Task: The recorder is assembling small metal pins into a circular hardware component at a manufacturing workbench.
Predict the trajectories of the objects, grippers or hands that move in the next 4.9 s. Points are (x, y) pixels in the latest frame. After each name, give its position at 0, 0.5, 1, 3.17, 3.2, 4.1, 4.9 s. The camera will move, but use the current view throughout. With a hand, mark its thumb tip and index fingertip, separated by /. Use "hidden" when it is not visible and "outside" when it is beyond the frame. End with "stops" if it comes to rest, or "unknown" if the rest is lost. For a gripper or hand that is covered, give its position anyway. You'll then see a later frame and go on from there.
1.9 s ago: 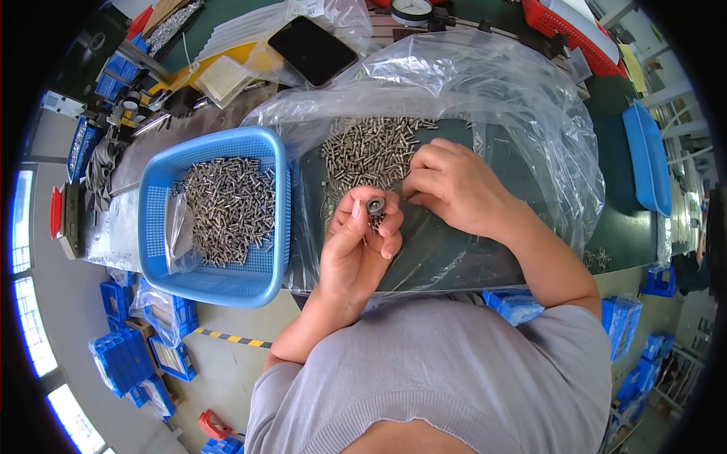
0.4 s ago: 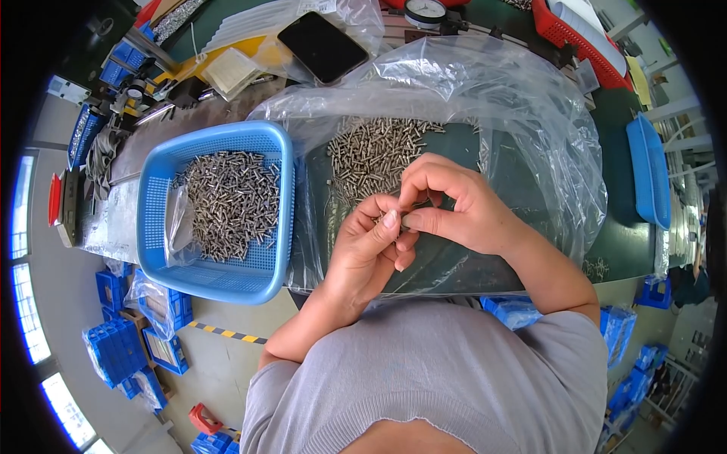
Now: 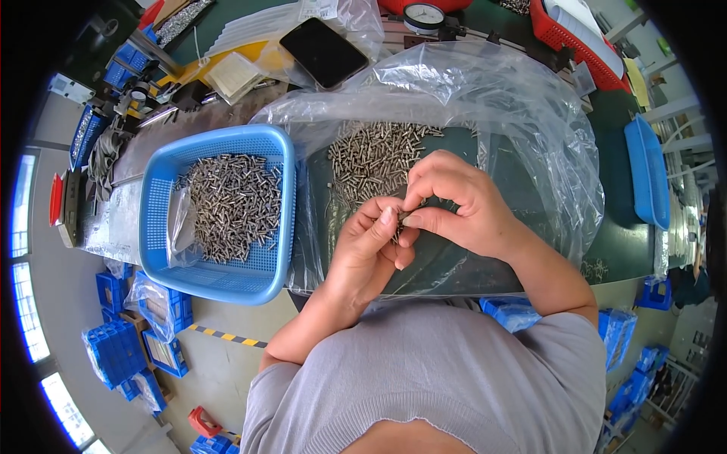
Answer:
small metal pin: hidden hidden hidden hidden hidden (405, 198) (397, 215)
right hand: (415, 217)/(416, 203) (427, 201)/(426, 187) (422, 197)/(426, 191) (413, 195)/(417, 188) (416, 190)/(418, 183) (415, 195)/(415, 190) (410, 213)/(411, 206)

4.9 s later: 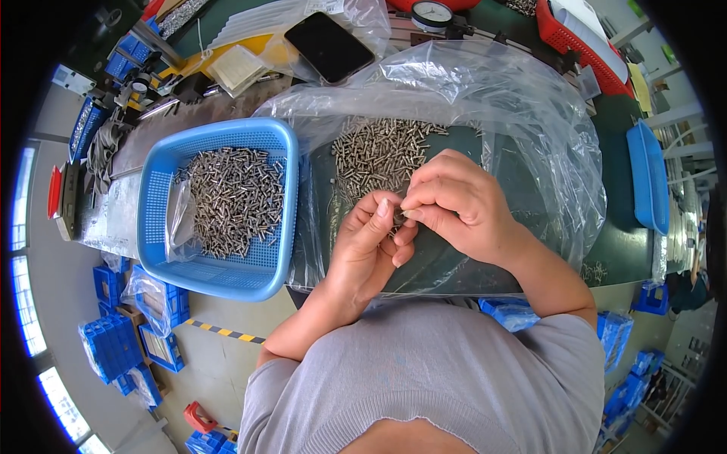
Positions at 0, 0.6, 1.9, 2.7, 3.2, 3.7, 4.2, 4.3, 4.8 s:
small metal pin: hidden hidden hidden hidden (427, 191) (413, 210) stops
right hand: (415, 211)/(417, 204) (411, 220)/(412, 205) (415, 205)/(414, 199) (420, 223)/(421, 206) (441, 189)/(435, 180) (423, 207)/(428, 203) (418, 216)/(424, 209) (418, 217)/(423, 209) (417, 220)/(423, 202)

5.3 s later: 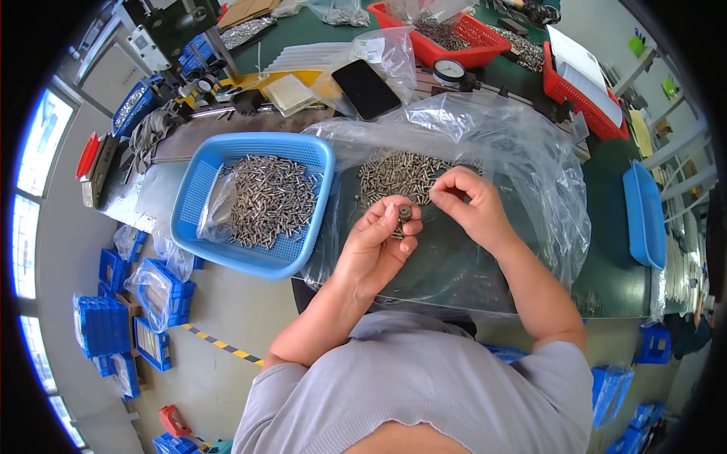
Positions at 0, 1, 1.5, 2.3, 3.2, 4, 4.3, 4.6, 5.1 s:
small round metal ring: (404, 212) (394, 215) (388, 216) (412, 241) hidden hidden hidden hidden (400, 250)
left hand: (388, 207)/(406, 202) (215, 156)/(229, 160) (370, 203)/(391, 209) (402, 230)/(416, 235) (436, 265)/(437, 263) (428, 272)/(431, 268) (427, 270)/(432, 266) (422, 266)/(427, 261) (393, 252)/(400, 239)
right hand: (433, 199)/(437, 196) (434, 206)/(438, 204) (454, 181)/(454, 175) (470, 162)/(472, 125) (535, 112)/(516, 112) (475, 156)/(478, 150) (450, 159)/(448, 145) (420, 192)/(412, 170) (428, 212)/(429, 202)

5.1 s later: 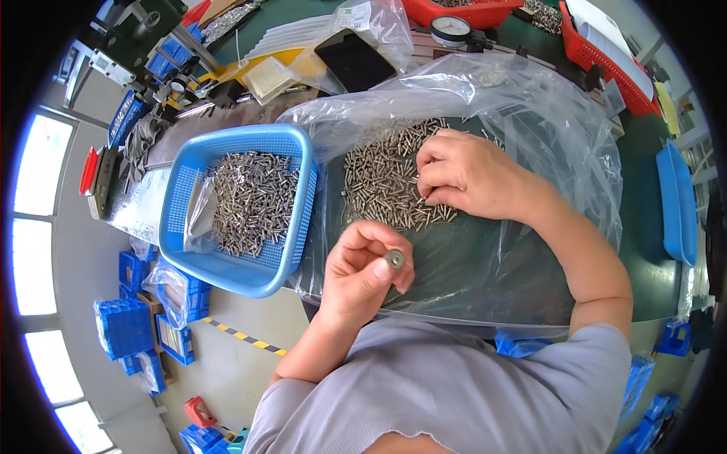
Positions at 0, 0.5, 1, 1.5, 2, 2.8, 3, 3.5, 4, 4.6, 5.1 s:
small round metal ring: (394, 260) (394, 235) (394, 231) (397, 233) (398, 240) (377, 225) (381, 230) (395, 230) (399, 236) (377, 222) (370, 226)
small metal pin: (421, 201) (419, 192) (414, 206) (403, 229) (401, 235) (376, 241) (380, 245) hidden hidden hidden hidden
small metal pin: hidden hidden hidden hidden hidden (400, 208) (400, 204) (399, 227) (399, 232) hidden hidden
left hand: (384, 265)/(394, 244) (373, 230)/(390, 222) (372, 223)/(393, 223) (375, 222)/(400, 224) (381, 226)/(407, 226) (356, 228)/(378, 210) (362, 228)/(383, 211) (376, 225)/(391, 223) (388, 233)/(399, 233) (354, 220)/(382, 206) (346, 225)/(375, 210)
right hand: (434, 202)/(435, 190) (431, 191)/(434, 185) (421, 209)/(416, 203) (413, 227)/(413, 221) (409, 244)/(409, 224) (416, 204)/(408, 194) (421, 203)/(417, 193) (413, 227)/(414, 221) (410, 248)/(406, 226) (415, 202)/(413, 191) (417, 209)/(415, 199)

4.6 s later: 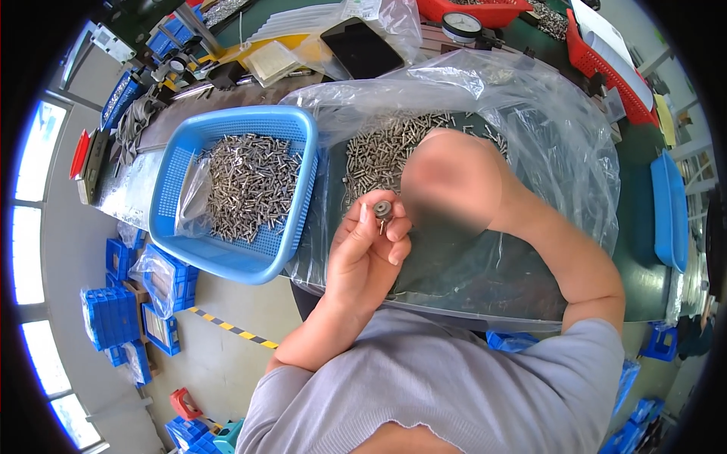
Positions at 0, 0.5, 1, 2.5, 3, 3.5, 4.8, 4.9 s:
small round metal ring: (383, 209) (376, 212) (398, 215) (373, 210) (386, 218) (386, 217) (395, 217) (388, 213)
left hand: (360, 206)/(388, 192) (351, 210)/(382, 196) (376, 206)/(397, 205) (347, 203)/(375, 198) (360, 213)/(388, 200) (359, 202)/(388, 204) stops
right hand: (421, 191)/(420, 179) (420, 199)/(419, 189) (420, 184)/(426, 182) (416, 201)/(418, 188) (416, 203)/(415, 194) (424, 202)/(422, 191) (414, 216)/(416, 201) (420, 194)/(425, 186)

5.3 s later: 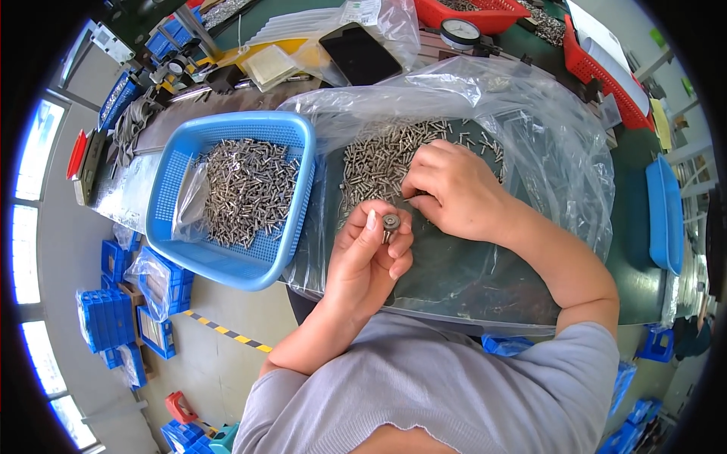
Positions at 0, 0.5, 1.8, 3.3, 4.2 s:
small round metal ring: (391, 221) (394, 222) (390, 218) (405, 226) (400, 215)
small metal pin: (404, 201) (397, 221) hidden hidden hidden
left hand: (368, 213)/(392, 208) (372, 209)/(394, 208) (370, 213)/(394, 204) (387, 213)/(402, 214) (384, 214)/(402, 216)
right hand: (422, 199)/(417, 192) (405, 216)/(411, 213) (430, 203)/(428, 191) (412, 221)/(413, 220) (410, 219)/(415, 206)

